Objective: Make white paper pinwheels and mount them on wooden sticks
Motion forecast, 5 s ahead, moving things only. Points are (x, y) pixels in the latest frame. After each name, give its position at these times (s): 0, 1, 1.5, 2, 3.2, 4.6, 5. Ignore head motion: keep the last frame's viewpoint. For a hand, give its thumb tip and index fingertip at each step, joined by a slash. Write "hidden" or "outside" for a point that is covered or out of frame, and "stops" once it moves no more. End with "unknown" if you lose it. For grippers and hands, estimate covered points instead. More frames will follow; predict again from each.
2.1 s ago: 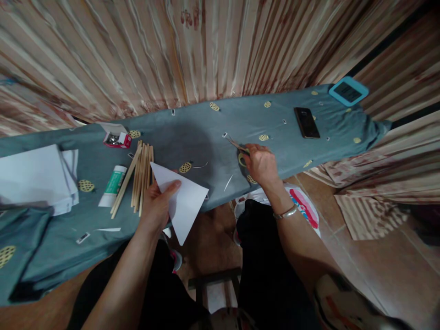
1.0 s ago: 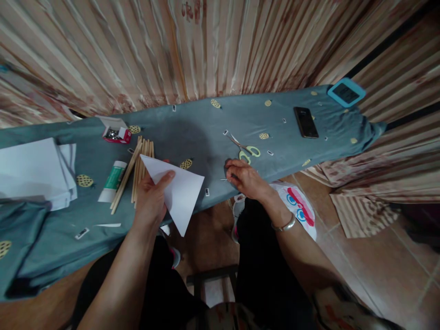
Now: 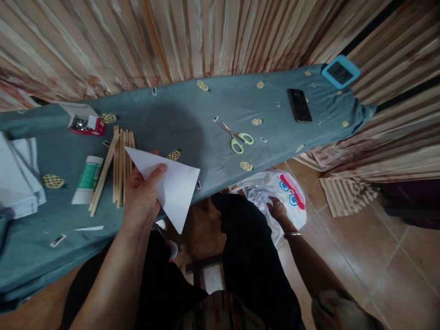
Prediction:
white square paper sheet: (170, 184) (190, 159) (190, 169) (186, 169) (180, 168) (177, 171) (176, 170)
left hand: (171, 165)/(159, 155) (161, 171)/(132, 139) (170, 184)/(183, 177) (167, 189)/(177, 182) (174, 192)/(174, 174) (197, 199)/(194, 177) (196, 196)/(193, 173)
right hand: (262, 195)/(262, 194) (192, 151)/(189, 137) (214, 162)/(200, 149) (200, 191)/(188, 186) (190, 162)/(187, 153) (192, 157)/(191, 147) (192, 155)/(191, 145)

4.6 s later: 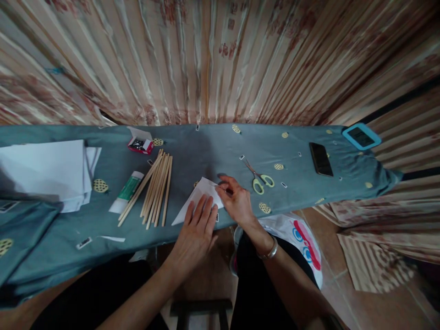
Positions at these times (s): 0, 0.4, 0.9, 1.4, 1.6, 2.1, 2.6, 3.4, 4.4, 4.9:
left hand: (214, 230)/(217, 207) (213, 227)/(217, 203) (215, 228)/(217, 203) (213, 226)/(217, 203) (213, 226)/(216, 204) (213, 227)/(215, 204) (213, 227)/(215, 204) (193, 236)/(196, 213) (175, 242)/(177, 226) (176, 235)/(179, 224)
right hand: (218, 188)/(219, 178) (218, 185)/(219, 176) (218, 186)/(219, 176) (218, 185)/(219, 176) (218, 185)/(218, 176) (216, 192)/(218, 179) (219, 204)/(228, 183) (238, 198)/(243, 180) (244, 197)/(241, 182) (250, 196)/(244, 181)

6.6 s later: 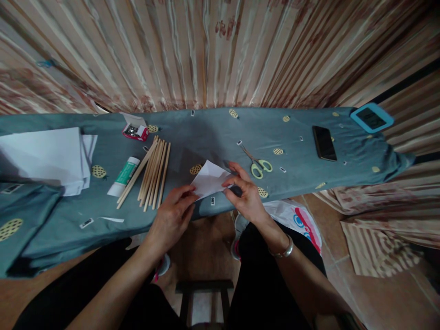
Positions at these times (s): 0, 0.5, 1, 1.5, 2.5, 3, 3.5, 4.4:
white square paper sheet: (209, 181) (212, 188) (217, 185) (216, 179) (177, 141) (185, 158) (176, 142) (183, 144)
green-handled scissors: (255, 163) (255, 163) (255, 163) (255, 163) (237, 177) (219, 192) stops
left hand: (191, 203)/(199, 198) (192, 207)/(203, 200) (199, 202)/(188, 171) (200, 187)/(196, 199) (157, 156)/(157, 156) (166, 161)/(166, 160) (157, 157)/(157, 157) (165, 159)/(164, 156)
right hand: (226, 190)/(222, 188) (228, 199)/(222, 196) (232, 190)/(227, 187) (239, 183)/(231, 172) (237, 183)/(233, 175) (215, 196)/(210, 191) (222, 203)/(210, 194) (220, 202)/(210, 194)

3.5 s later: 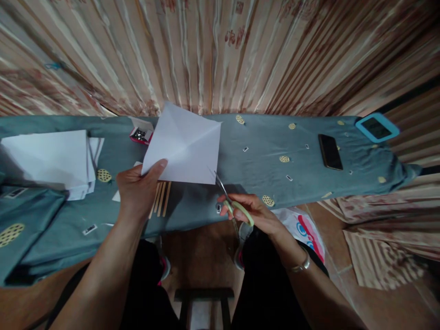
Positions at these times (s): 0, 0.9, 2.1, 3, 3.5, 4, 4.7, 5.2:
white square paper sheet: (185, 148) (192, 151) (192, 153) (197, 155) (200, 157) (200, 157) (204, 160) (206, 161)
left hand: (165, 163)/(165, 163) (174, 166)/(172, 162) (173, 165)/(172, 164) (178, 167)/(177, 165) (181, 169)/(179, 166) (180, 169)/(179, 165) (185, 172)/(183, 168) (187, 173)/(186, 171)
right hand: (233, 214)/(218, 203) (230, 212)/(218, 203) (224, 214)/(216, 204) (224, 216)/(219, 205) (224, 214)/(218, 204) (224, 213)/(218, 205) (224, 214)/(220, 209) (223, 216)/(223, 211)

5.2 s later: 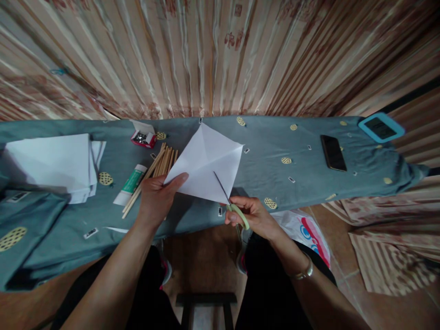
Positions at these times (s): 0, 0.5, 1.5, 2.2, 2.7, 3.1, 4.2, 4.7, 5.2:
white square paper sheet: (207, 163) (208, 165) (209, 165) (193, 155) (224, 194) (230, 177) (189, 153) (199, 155) (204, 158)
green-handled scissors: (230, 203) (231, 203) (231, 203) (244, 204) (264, 178) (266, 175) (238, 206) (235, 212) (235, 211)
left hand: (188, 175)/(187, 173) (189, 177)/(188, 174) (190, 178)/(189, 174) (176, 169)/(173, 166) (208, 194)/(204, 197) (198, 177)/(205, 169) (196, 168)/(190, 167) (204, 170)/(198, 168) (209, 174)/(205, 171)
right hand: (225, 219)/(224, 214) (225, 218)/(224, 202) (225, 217)/(224, 204) (244, 221)/(233, 208) (248, 191)/(255, 170) (249, 184)/(256, 173) (230, 222)/(228, 211) (228, 230)/(231, 227) (229, 226)/(229, 223)

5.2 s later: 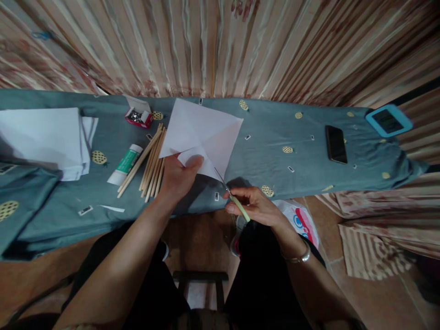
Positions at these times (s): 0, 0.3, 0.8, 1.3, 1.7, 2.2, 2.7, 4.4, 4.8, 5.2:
white square paper sheet: (202, 139) (202, 140) (201, 140) (201, 139) (204, 142) (203, 143) (203, 142) (210, 149) (212, 149) (214, 151)
left hand: (206, 156)/(202, 154) (205, 157)/(201, 156) (205, 155)/(199, 148) (203, 156)/(198, 147) (204, 158)/(200, 153) (205, 159)/(199, 151) (206, 158)/(200, 152) (209, 166)/(207, 166) (211, 167)/(209, 167) (213, 170)/(210, 168)
right hand: (224, 210)/(224, 207) (225, 209)/(225, 208) (224, 212)/(225, 209) (223, 211)/(224, 207) (224, 211)/(224, 206) (223, 209)/(222, 203) (222, 209)/(222, 203) (223, 207)/(220, 197) (222, 207)/(222, 201) (223, 206)/(219, 197)

